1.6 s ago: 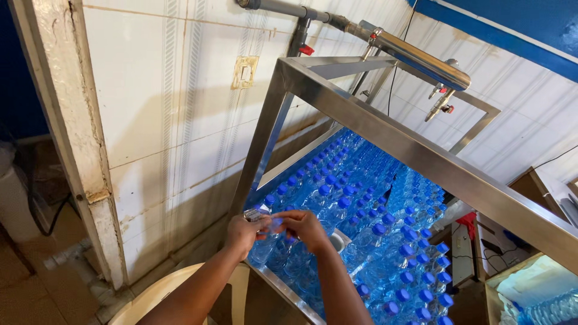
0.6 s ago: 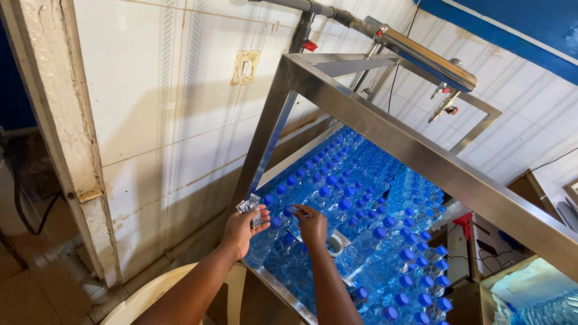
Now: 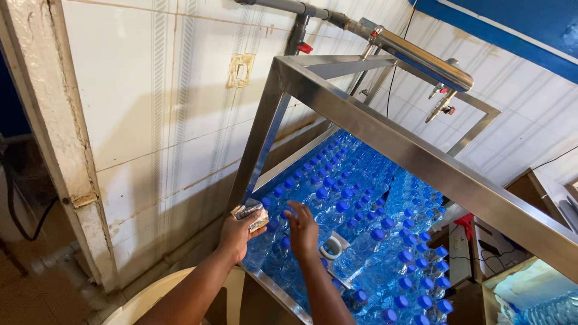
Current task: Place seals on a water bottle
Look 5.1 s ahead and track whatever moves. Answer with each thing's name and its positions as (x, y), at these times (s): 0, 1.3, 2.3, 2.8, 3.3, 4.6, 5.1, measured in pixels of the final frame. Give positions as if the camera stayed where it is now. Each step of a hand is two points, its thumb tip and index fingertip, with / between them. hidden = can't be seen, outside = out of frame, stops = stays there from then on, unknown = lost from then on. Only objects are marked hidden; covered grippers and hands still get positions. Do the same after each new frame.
bundle of clear plastic bottle seals: (251, 214) (257, 218) (243, 215) (239, 214) (240, 212) (241, 212) (247, 211)
left hand: (260, 211)/(257, 210) (264, 223)/(260, 221) (248, 218)/(245, 218) (238, 221)/(241, 215) (239, 220)/(243, 216) (256, 213)/(251, 211) (258, 216)/(255, 220)
right hand: (287, 211)/(287, 203) (272, 219)/(275, 214) (281, 196)/(283, 195) (280, 196)/(281, 197) (271, 201)/(272, 198) (254, 215)/(257, 203) (253, 219)/(256, 215)

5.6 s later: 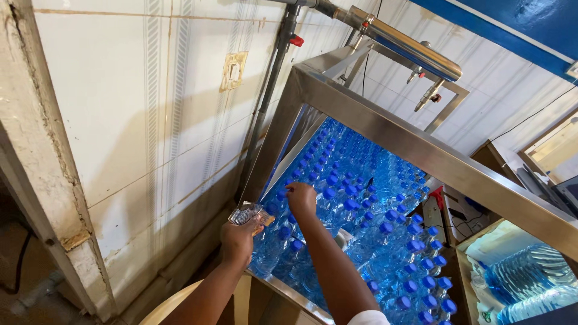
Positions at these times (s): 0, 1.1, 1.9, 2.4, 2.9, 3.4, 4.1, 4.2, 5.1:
bundle of clear plastic bottle seals: (249, 215) (262, 213) (266, 206) (262, 209) (261, 215) (254, 213) (262, 198) (277, 192) (296, 190)
left hand: (257, 220)/(258, 218) (276, 217)/(269, 216) (276, 212)/(269, 211) (275, 211)/(267, 212) (270, 219)/(265, 217) (264, 214)/(260, 218) (279, 200)/(277, 201) (291, 193)/(286, 194) (311, 195)/(304, 190)
right hand: (287, 192)/(286, 189) (286, 210)/(282, 208) (285, 210)/(288, 207) (291, 211)/(281, 202) (298, 175)/(295, 181) (284, 178)/(287, 173) (280, 186)/(279, 183) (292, 192)/(294, 189) (329, 192)/(328, 188)

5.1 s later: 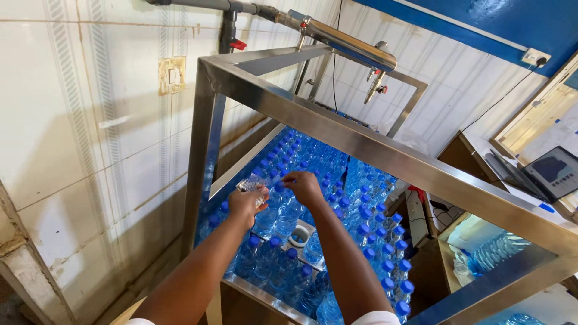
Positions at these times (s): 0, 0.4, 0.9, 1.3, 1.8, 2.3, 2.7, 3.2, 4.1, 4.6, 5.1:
bundle of clear plastic bottle seals: (250, 187) (248, 187) (260, 192) (258, 191) (263, 195) (264, 194) (268, 195) (265, 195) (266, 197) (260, 192) (251, 192)
clear plastic seal: hidden hidden hidden (279, 188) (309, 189) hidden hidden hidden hidden hidden hidden
left hand: (264, 190)/(259, 187) (265, 189)/(256, 187) (273, 191)/(271, 190) (270, 193)/(266, 191) (276, 193)/(268, 194) (278, 193)/(273, 193) (280, 191)/(277, 190) (275, 191)/(276, 195) (275, 201)/(269, 200) (273, 190)/(269, 194) (261, 192)/(256, 189)
right hand: (282, 186)/(281, 182) (288, 196)/(277, 180) (277, 194)/(279, 187) (279, 192)/(280, 191) (307, 188)/(307, 184) (302, 198)/(292, 183) (281, 198)/(283, 193) (273, 204)/(276, 191) (281, 198)/(286, 192) (281, 176)/(279, 176) (303, 167)/(301, 162)

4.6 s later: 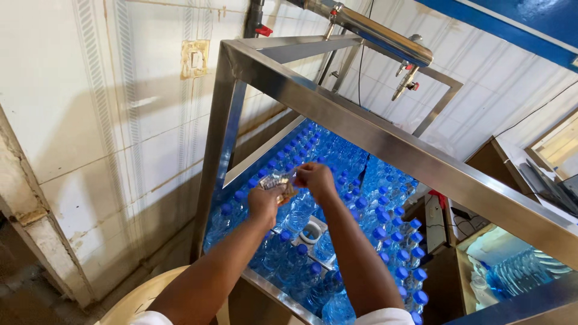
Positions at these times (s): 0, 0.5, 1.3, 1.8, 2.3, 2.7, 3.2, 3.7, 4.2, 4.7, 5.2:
bundle of clear plastic bottle seals: (276, 186) (267, 185) (268, 186) (279, 185) (278, 187) (273, 186) (260, 190) (251, 198) (251, 246) outside outside
left hand: (289, 186)/(285, 189) (277, 186)/(272, 183) (278, 187)/(272, 184) (289, 187)/(283, 184) (286, 189)/(283, 189) (282, 188)/(280, 187) (270, 191)/(265, 187) (263, 198)/(256, 195) (269, 241)/(259, 234) outside outside
right hand: (299, 172)/(297, 172) (322, 163)/(320, 158) (327, 172)/(322, 172) (294, 192)/(298, 179) (299, 183)/(298, 178) (308, 180)/(306, 172) (302, 166)/(304, 164) (286, 174)/(299, 162) (268, 249)/(273, 240) outside outside

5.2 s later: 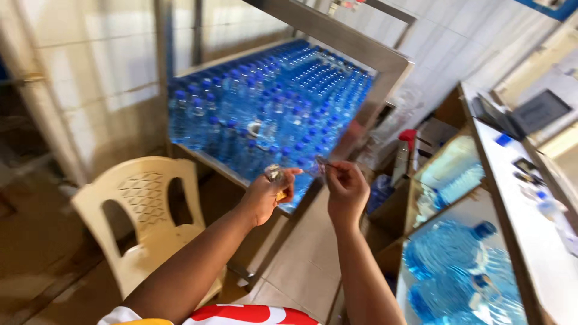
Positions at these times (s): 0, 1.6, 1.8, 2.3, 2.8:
beige plastic chair: (152, 230) (152, 230) (152, 230) (164, 240) (167, 230)
left hand: (294, 175)/(299, 171) (401, 197)/(414, 194) (319, 214)/(326, 219) (128, 200)/(109, 189) (113, 198)/(82, 196)
right hand: (330, 169)/(334, 167) (539, 226)/(543, 214) (374, 220)/(364, 221) (194, 204)/(187, 195) unknown

